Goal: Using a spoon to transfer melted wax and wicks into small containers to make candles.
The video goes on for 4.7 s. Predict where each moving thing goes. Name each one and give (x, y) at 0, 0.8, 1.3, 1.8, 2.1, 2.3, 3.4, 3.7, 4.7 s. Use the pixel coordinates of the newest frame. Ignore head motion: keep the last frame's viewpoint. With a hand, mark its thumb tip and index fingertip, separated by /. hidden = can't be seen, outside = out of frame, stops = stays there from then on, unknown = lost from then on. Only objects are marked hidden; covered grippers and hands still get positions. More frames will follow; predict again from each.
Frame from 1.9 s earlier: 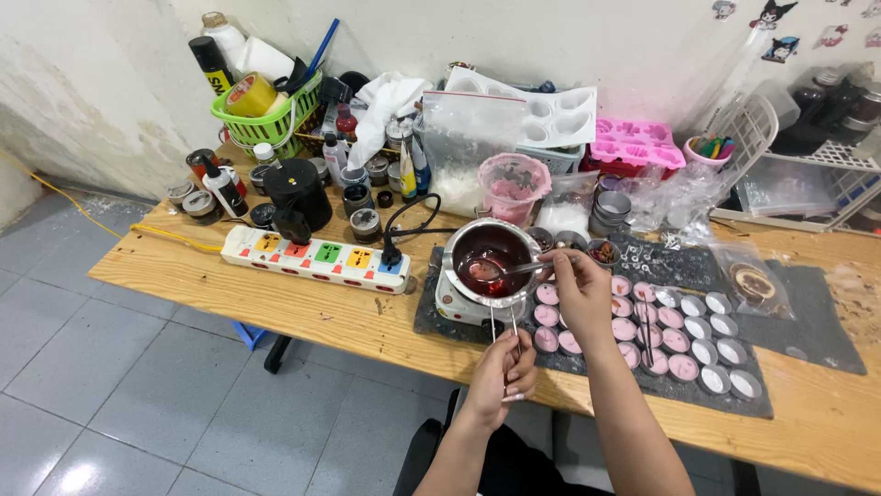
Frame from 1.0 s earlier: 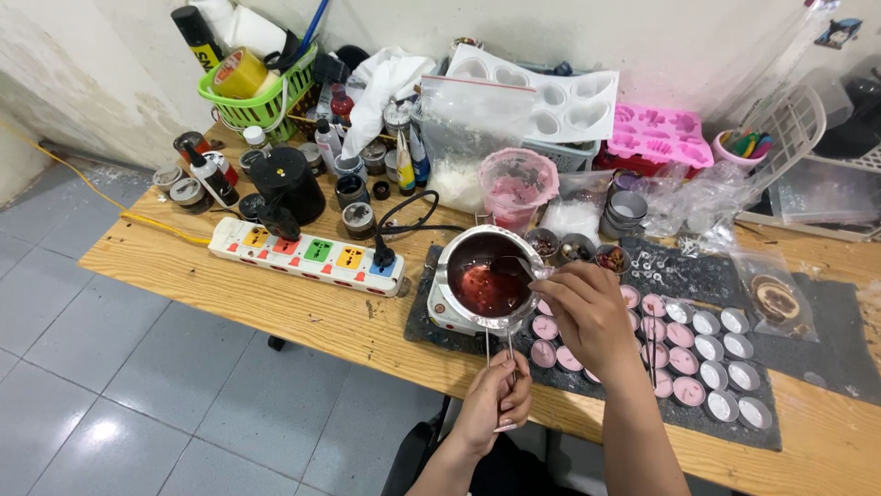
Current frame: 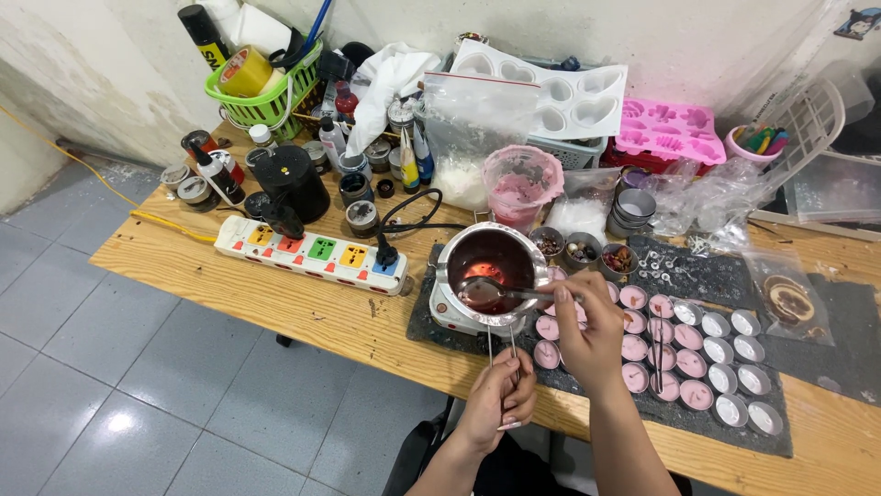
metal spoon: (512, 292) (524, 313) (527, 318) (532, 315) (529, 303) (528, 297) (753, 283) (644, 277) (530, 280)
right hand: (559, 289)/(546, 286) (556, 342)/(551, 334) (555, 361)/(549, 348) (569, 353)/(563, 344) (582, 317)/(568, 312) (588, 302)/(573, 299) (769, 297)/(761, 291) (719, 315)/(701, 303) (647, 347)/(672, 363)

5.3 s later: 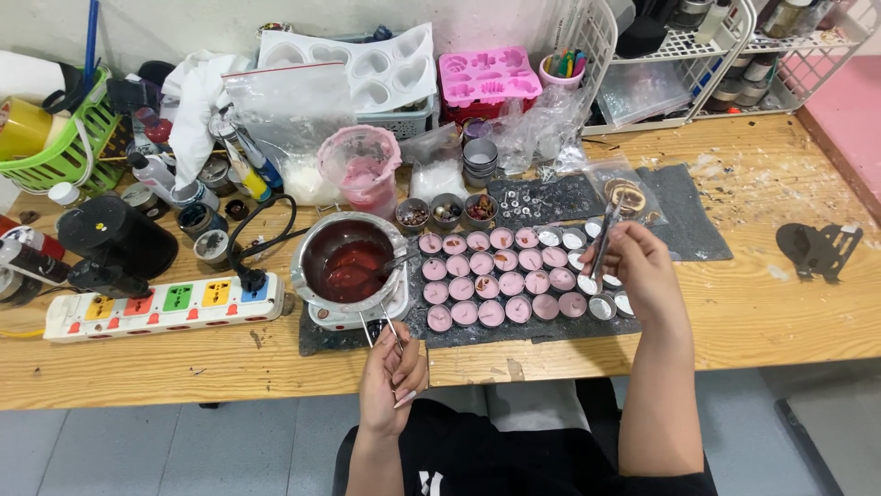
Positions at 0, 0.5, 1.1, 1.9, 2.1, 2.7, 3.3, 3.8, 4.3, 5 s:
steel melting pot with wire handle: (348, 260) (348, 261) (348, 263) (338, 272) (336, 277) stops
metal spoon: (402, 258) (402, 258) (402, 258) (402, 258) (402, 258) (402, 258) (402, 258) (402, 258) (383, 258) (374, 286)
metal tweezers: (603, 241) (598, 228) (578, 231) (397, 235) (349, 264) (466, 290) (508, 282) (507, 290) stops
pink tealight candle in metal cup: (553, 256) (553, 256) (553, 256) (366, 265) (352, 287) (353, 278) stops
left hand: (385, 332)/(406, 340) (387, 331)/(406, 339) (388, 333)/(407, 341) (383, 340)/(398, 345) (379, 341)/(393, 348) (376, 343)/(393, 351) (385, 342)/(401, 347) (382, 342)/(402, 343) (386, 345)/(404, 347) (385, 350)/(402, 351)
right hand: (613, 230)/(606, 240) (604, 212)/(608, 217) (572, 229)/(579, 225) (381, 243)/(391, 240) (334, 281)/(345, 268) (446, 312)/(452, 303) (500, 299)/(512, 300) (427, 308)/(437, 270) (385, 278)/(375, 270) (370, 308)/(362, 302)

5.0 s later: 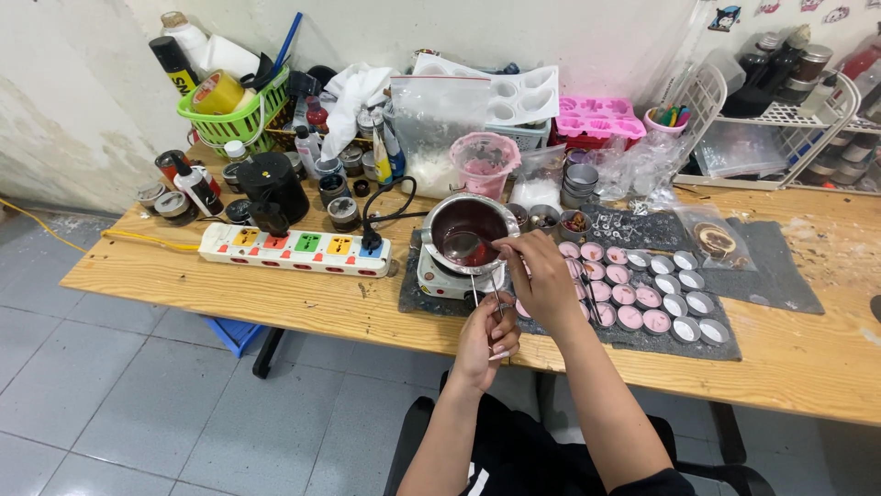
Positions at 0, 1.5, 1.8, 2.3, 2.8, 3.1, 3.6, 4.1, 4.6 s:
steel melting pot with wire handle: (469, 234) (471, 232) (471, 233) (474, 234) (477, 231) (485, 226) (478, 225) (480, 216) (482, 214)
metal spoon: (490, 249) (493, 237) (492, 232) (493, 232) (490, 228) (499, 230) (500, 237) (501, 224) (499, 227)
left hand: (492, 302)/(509, 304) (491, 300)/(508, 304) (490, 297)/(509, 304) (491, 299)/(513, 297) (497, 299)/(517, 294) (505, 293)/(522, 290) (510, 290)/(524, 285) (501, 281)/(521, 275) (496, 279)/(520, 278)
right hand: (504, 250)/(499, 244) (508, 253)/(503, 245) (503, 247)/(499, 238) (508, 245)/(504, 238) (510, 236)/(507, 231) (529, 231)/(522, 228) stops

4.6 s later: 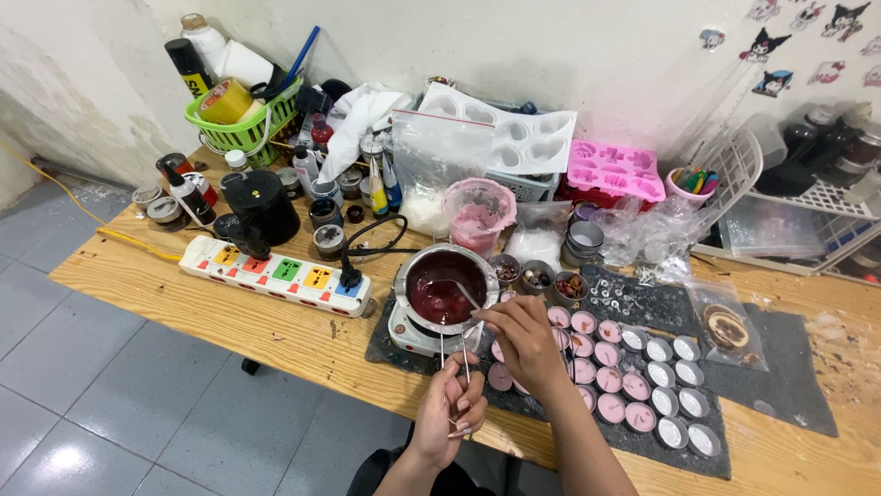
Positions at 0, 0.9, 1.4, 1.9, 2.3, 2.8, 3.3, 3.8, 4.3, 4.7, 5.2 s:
metal spoon: (468, 298) (464, 290) (452, 283) (452, 275) (454, 276) (449, 278) (453, 280) (454, 285) (448, 297) (465, 278) (452, 279)
left hand: (449, 361)/(474, 365) (455, 361)/(475, 367) (459, 351)/(464, 364) (460, 349)/(465, 363) (461, 350)/(466, 361) (461, 350)/(467, 363) (464, 356)/(470, 371) (469, 358)/(477, 370) (468, 358)/(477, 369) (474, 359)/(481, 371) (475, 363)/(483, 374)
right hand: (489, 326)/(480, 312) (477, 305)/(474, 300) (463, 292)/(459, 280) (465, 290)/(459, 278) (474, 297)/(461, 282) (459, 293)/(456, 284) (472, 295)/(464, 285) (477, 299)/(466, 288) (470, 309)/(459, 297) (478, 288)/(477, 281) (467, 296)/(462, 284)

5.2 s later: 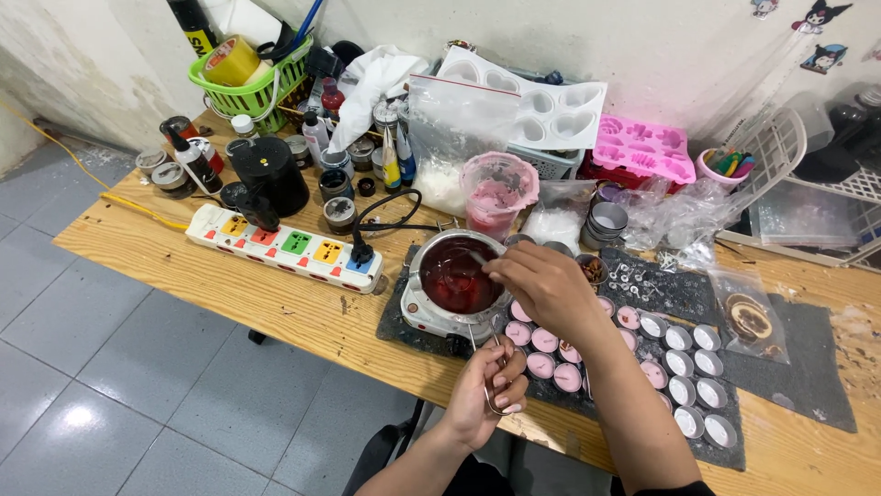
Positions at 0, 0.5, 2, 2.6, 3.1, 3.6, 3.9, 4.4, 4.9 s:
metal spoon: (480, 260) (493, 268) (484, 261) (486, 264) (472, 281) (470, 274) (482, 273) (496, 251) (510, 278)
right hand: (496, 279)/(491, 267) (513, 243)/(505, 250) (493, 278)/(495, 268) (497, 267)/(500, 263) (485, 278)/(487, 277) (479, 293)/(480, 282) (488, 284)/(491, 277) (510, 254)/(512, 252) (530, 262)/(519, 268)

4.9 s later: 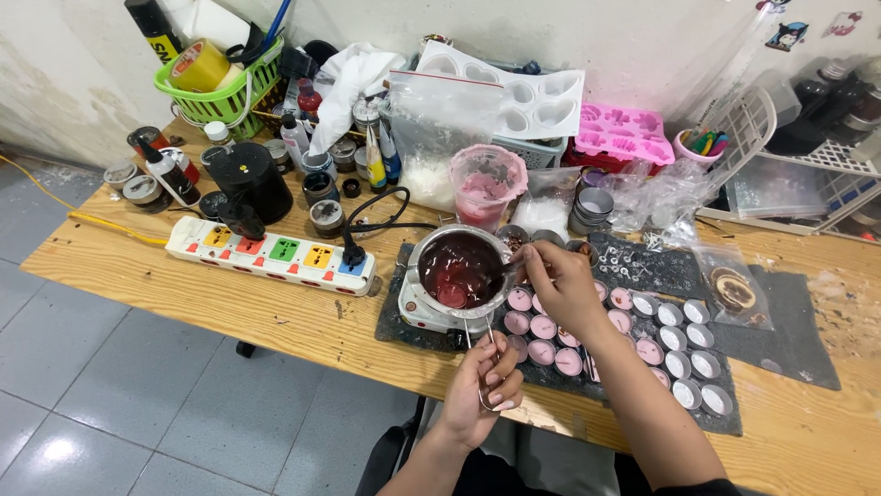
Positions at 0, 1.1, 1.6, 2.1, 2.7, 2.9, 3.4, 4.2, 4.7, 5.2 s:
metal spoon: (508, 269) (444, 300) stops
metal tweezers: (589, 362) (589, 362) (588, 343) (612, 304) (437, 289) (432, 292) (432, 293) (442, 287) (471, 343) (533, 379)
pink tealight candle in metal cup: (452, 292) (452, 292) (452, 292) (452, 292) (452, 292) (438, 281) (454, 278) (451, 276) (484, 301) (498, 301)
right hand: (526, 252)/(515, 259) (599, 295)/(603, 293) (586, 338)/(602, 340) (621, 295)/(617, 291) (476, 280)/(489, 274) (470, 278)/(481, 278) (500, 270)/(510, 272) (488, 261)/(501, 262) (553, 321)/(544, 311) (553, 316)/(558, 312)

